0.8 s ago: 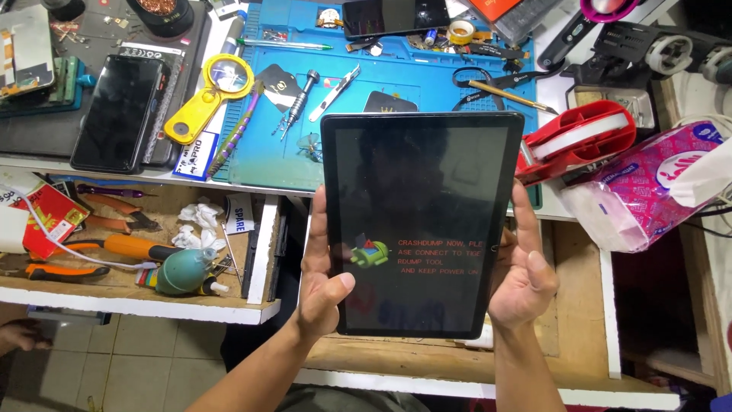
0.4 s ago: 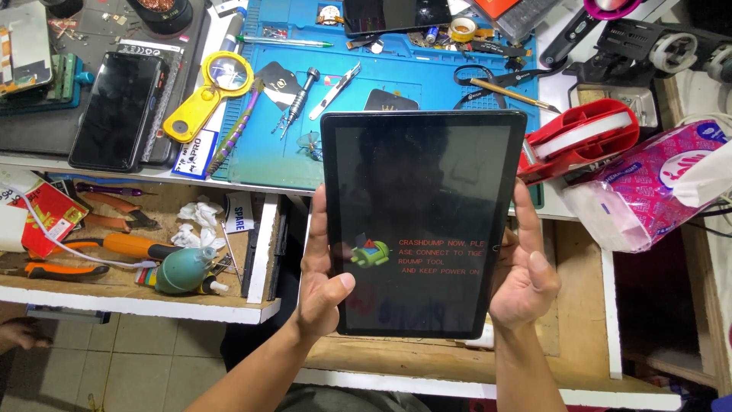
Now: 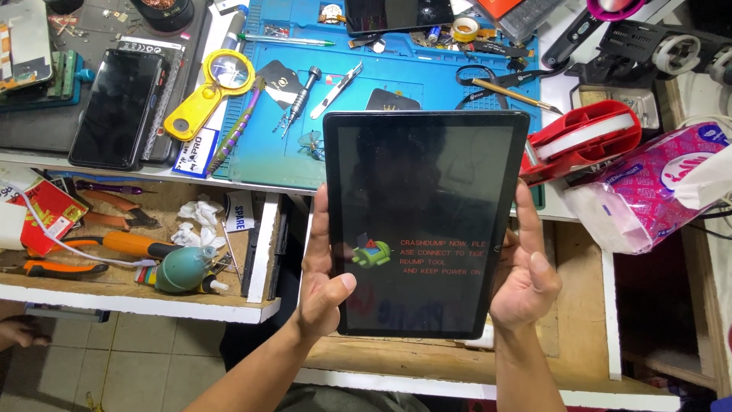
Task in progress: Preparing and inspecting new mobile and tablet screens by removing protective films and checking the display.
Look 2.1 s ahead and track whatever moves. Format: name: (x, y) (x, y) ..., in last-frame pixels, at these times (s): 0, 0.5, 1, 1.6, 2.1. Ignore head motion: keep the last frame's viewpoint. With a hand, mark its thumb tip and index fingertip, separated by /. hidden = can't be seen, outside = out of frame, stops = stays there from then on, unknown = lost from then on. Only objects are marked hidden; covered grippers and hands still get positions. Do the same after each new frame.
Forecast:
right hand: (539, 260)/(526, 182) (513, 246)/(518, 176) (492, 240)/(511, 179) (502, 241)/(522, 180) (499, 247)/(517, 184)

